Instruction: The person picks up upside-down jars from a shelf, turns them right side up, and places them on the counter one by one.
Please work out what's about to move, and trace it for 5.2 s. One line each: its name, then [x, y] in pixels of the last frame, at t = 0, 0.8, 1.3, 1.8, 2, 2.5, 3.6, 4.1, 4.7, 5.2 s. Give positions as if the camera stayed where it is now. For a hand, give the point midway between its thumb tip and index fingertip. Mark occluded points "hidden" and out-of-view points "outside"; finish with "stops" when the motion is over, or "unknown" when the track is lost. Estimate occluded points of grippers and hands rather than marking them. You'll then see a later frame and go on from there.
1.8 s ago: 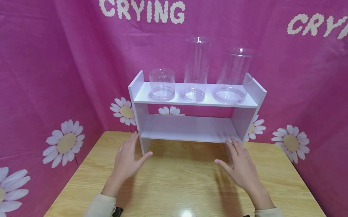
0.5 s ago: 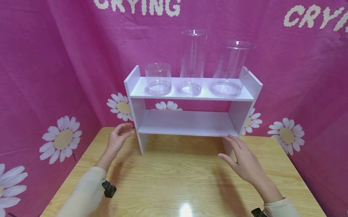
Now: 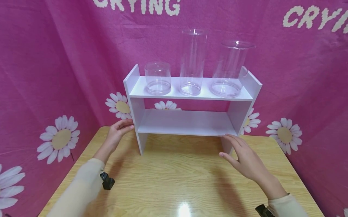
right hand: [221, 144] [223, 135] [228, 127] [234, 116] [237, 111] [248, 93] [255, 63] [250, 53] [244, 50] [237, 52]

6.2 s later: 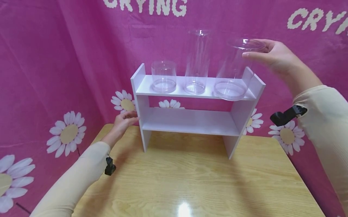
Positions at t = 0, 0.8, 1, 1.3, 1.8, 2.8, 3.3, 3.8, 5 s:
wide clear plastic jar: [238, 69] [233, 80] [232, 87] [229, 97] [217, 121] [208, 155] [203, 156] [197, 156] [188, 157]
left hand: [142, 115] [142, 115] [142, 115] [142, 115] [142, 116] [143, 135] [157, 147] [172, 156] [183, 163]
right hand: [245, 51] [240, 62] [239, 69] [237, 80] [224, 107] [212, 139] [209, 140] [203, 140] [197, 141]

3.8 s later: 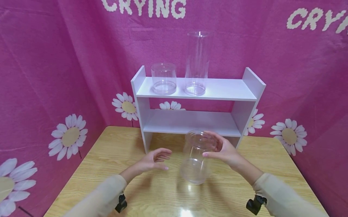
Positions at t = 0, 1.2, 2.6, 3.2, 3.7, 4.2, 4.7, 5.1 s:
wide clear plastic jar: [198, 157] [189, 159] [187, 150] [192, 150] [199, 154] [204, 158] [205, 159] [210, 161]
left hand: [173, 157] [184, 164] [179, 151] [182, 154] [177, 144] [154, 127] [142, 120] [142, 117]
right hand: [204, 141] [198, 142] [193, 152] [187, 155] [194, 155] [203, 157] [209, 158] [215, 156]

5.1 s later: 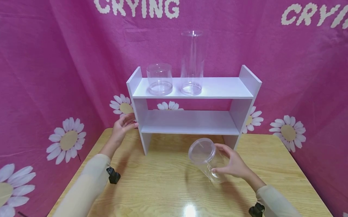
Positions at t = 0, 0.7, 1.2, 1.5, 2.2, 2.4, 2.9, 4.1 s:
wide clear plastic jar: [208, 160] [211, 159] [213, 162] [213, 164] [218, 169] [220, 169] stops
right hand: [213, 155] [217, 153] [218, 154] [218, 157] [223, 163] [225, 164] [227, 166] [235, 147]

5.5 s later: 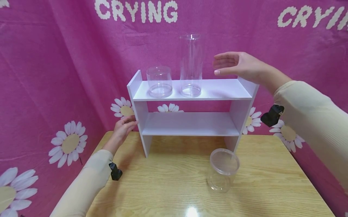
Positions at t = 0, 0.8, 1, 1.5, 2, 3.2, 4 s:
tall narrow clear plastic jar: [191, 66] [191, 66] [191, 66] [191, 66] [193, 64] [195, 119] [194, 146]
right hand: [214, 68] [206, 48] [203, 46] [194, 48] [196, 45] [198, 98] [196, 126]

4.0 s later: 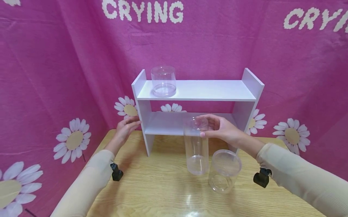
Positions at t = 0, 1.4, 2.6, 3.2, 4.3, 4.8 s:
tall narrow clear plastic jar: [196, 146] [188, 153] [184, 151] [187, 154] [186, 147] [182, 152]
left hand: [143, 119] [183, 163] [179, 160] [179, 163] [170, 143] [172, 143]
right hand: [199, 126] [194, 132] [195, 132] [186, 160] [188, 146] [187, 149]

